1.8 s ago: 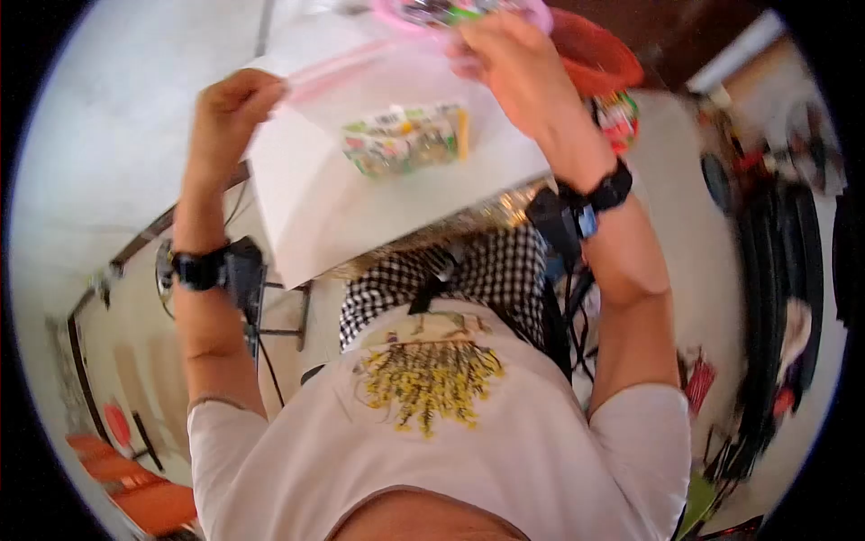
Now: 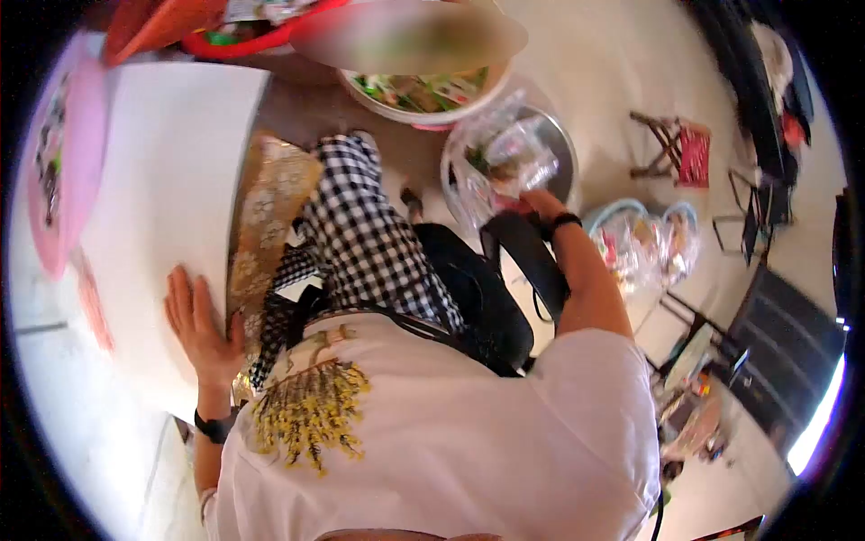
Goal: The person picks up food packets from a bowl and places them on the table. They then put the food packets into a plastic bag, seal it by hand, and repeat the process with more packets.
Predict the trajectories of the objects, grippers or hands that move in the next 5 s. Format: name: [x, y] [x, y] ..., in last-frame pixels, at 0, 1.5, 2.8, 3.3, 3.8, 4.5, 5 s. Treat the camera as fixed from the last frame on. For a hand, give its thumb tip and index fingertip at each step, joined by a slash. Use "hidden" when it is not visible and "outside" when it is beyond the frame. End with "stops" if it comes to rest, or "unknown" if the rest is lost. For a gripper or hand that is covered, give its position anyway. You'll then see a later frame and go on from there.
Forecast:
green-edged snack packet: hidden [43, 224] [78, 303] hidden hidden hidden hidden
purple and white snack packet: hidden hidden hidden hidden hidden [33, 207] [123, 294]
left hand: [228, 314]/[200, 275] [133, 333]/[115, 327] stops
right hand: [517, 200]/[523, 206] [51, 217]/[58, 199] [74, 310]/[69, 306] unknown

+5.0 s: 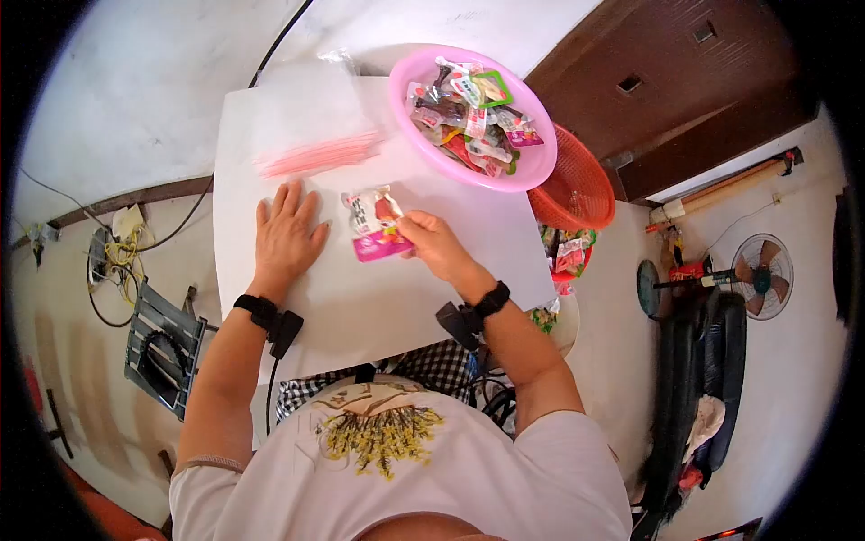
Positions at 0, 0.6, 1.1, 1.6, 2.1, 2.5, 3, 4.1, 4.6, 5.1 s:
purple and white snack packet: [376, 223] [360, 208] stops
red snack packet: [461, 151] [461, 151] [461, 151] [461, 151] [469, 149] [476, 148] [482, 184] [410, 225] stops
right hand: [398, 221]/[388, 227] [476, 164]/[479, 167] [463, 169]/[465, 160] [457, 162]/[467, 151] [480, 143]/[478, 144] [500, 135]/[500, 134] [505, 179]/[505, 180] [450, 162]/[453, 161] [453, 162]/[431, 141] [423, 141]/[422, 141]

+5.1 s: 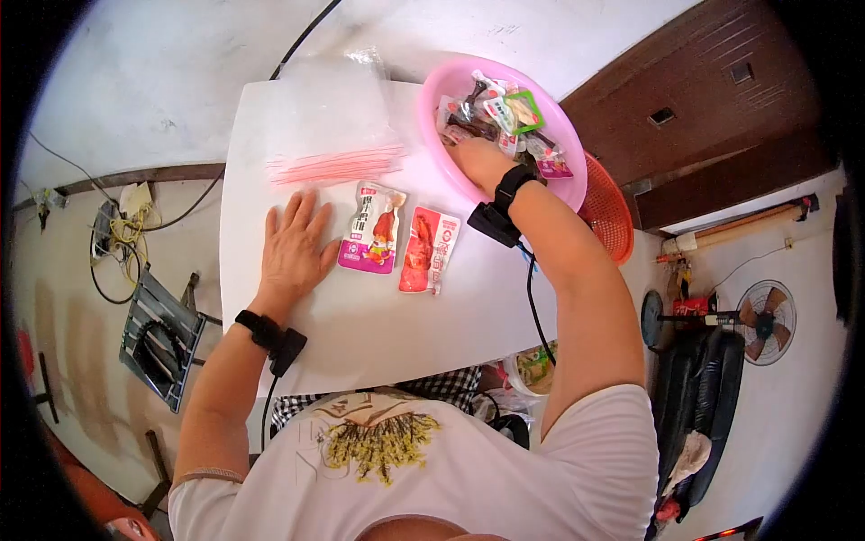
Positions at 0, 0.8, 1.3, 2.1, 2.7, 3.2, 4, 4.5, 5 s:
green-edged snack packet: [516, 112] [516, 112] [516, 112] [516, 112] [516, 112] [516, 112] [516, 112] [524, 139] [523, 137]
purple and white snack packet: hidden [502, 162] [355, 221] stops
clear packet of dark meat: hidden hidden [478, 104] [488, 95] [521, 80] [558, 85] [536, 123] stops
right hand: [451, 161]/[449, 159] [540, 188]/[541, 183] [383, 262]/[380, 240] [500, 87]/[501, 91] [536, 68]/[540, 76] [589, 72]/[589, 76] [534, 196]/[522, 189] [542, 175]/[542, 144] [548, 163]/[545, 127]

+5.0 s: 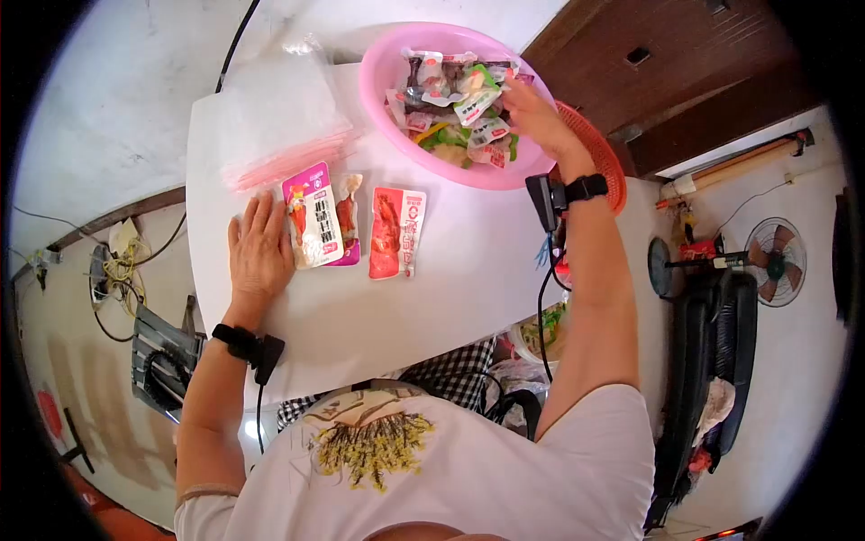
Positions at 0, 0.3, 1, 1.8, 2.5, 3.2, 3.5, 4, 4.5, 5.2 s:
green-edged snack packet: [477, 93] [474, 101] [470, 143] stops
purple and white snack packet: [520, 81] [520, 81] [514, 99] [545, 145] [362, 220] [381, 207] stops
right hand: [509, 115]/[501, 78] [503, 141]/[491, 102] [518, 97]/[512, 96] [582, 114]/[575, 99] [389, 269]/[372, 255] [414, 105]/[393, 94] [426, 93]/[418, 90] [433, 87]/[421, 83] [447, 91]/[446, 89] [432, 129]/[432, 98]

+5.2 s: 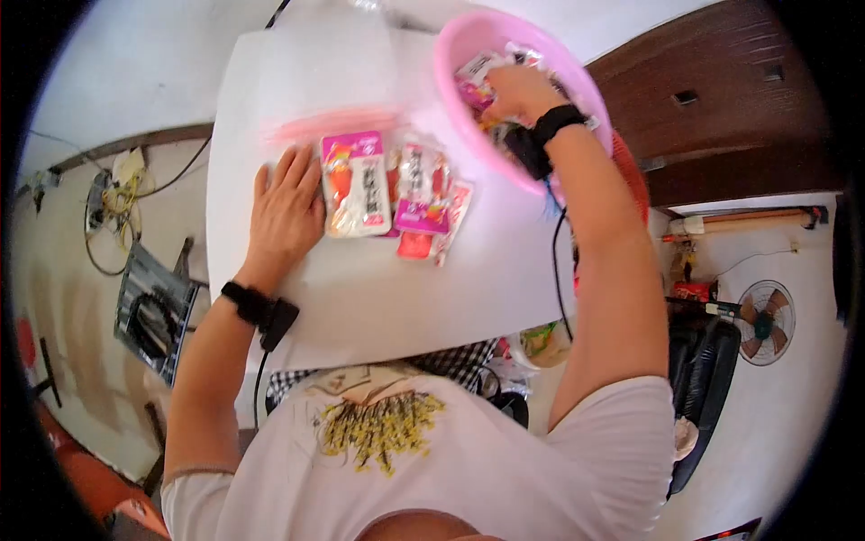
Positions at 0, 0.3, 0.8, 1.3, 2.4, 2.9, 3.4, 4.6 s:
red snack packet: [434, 227] [434, 227] [434, 227] [434, 227] [468, 258] [522, 144] stops
purple and white snack packet: [480, 78] [480, 73] [538, 25] [425, 130] [383, 175] stops
clear zip bag with pink seal: hidden hidden hidden hidden hidden hidden [321, 82] [342, 120]
left hand: [312, 195]/[314, 160] [311, 193]/[313, 157] [312, 193]/[312, 157] [314, 193]/[312, 161] [315, 196]/[320, 157] [318, 196]/[320, 158] [306, 185]/[308, 174] [274, 157]/[269, 160]
right hand: [491, 121]/[497, 89] [485, 99]/[489, 88] [590, 34]/[582, 42] [458, 155]/[462, 139] [478, 277]/[473, 252] [518, 228]/[523, 199] [425, 285]/[461, 238] [430, 289]/[471, 253]

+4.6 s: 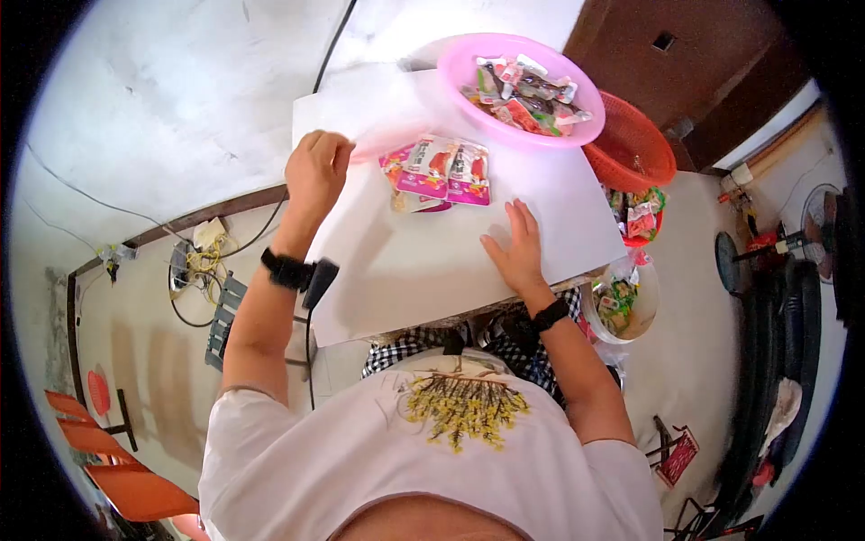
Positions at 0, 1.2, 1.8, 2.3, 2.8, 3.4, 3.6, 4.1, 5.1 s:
purple and white snack packet: [401, 179] [401, 179] [401, 179] [401, 179] [401, 179] [401, 179] [401, 179] [393, 179] [386, 230]
purple and white snack packet: [428, 165] [427, 166] [450, 293] [471, 285] [511, 251] [520, 204] stops
clear zip bag with pink seal: [385, 119] [495, 220] [505, 225] [512, 241] [522, 240] [538, 232] [536, 231] [522, 233] [513, 238]
left hand: [347, 145]/[344, 147] [426, 176]/[413, 160] [429, 292]/[434, 279] [458, 286]/[463, 282] [468, 288]/[475, 260] [512, 237]/[517, 229] [501, 250]/[513, 230] [396, 211]/[373, 183] [382, 254]/[366, 218]
right hand: [484, 241]/[509, 205] [519, 276]/[519, 271] [520, 266]/[524, 267] [515, 289]/[513, 281] [511, 300]/[511, 292] [524, 298]/[521, 287] [522, 294]/[518, 284] [521, 297]/[520, 288] [518, 301]/[518, 289]

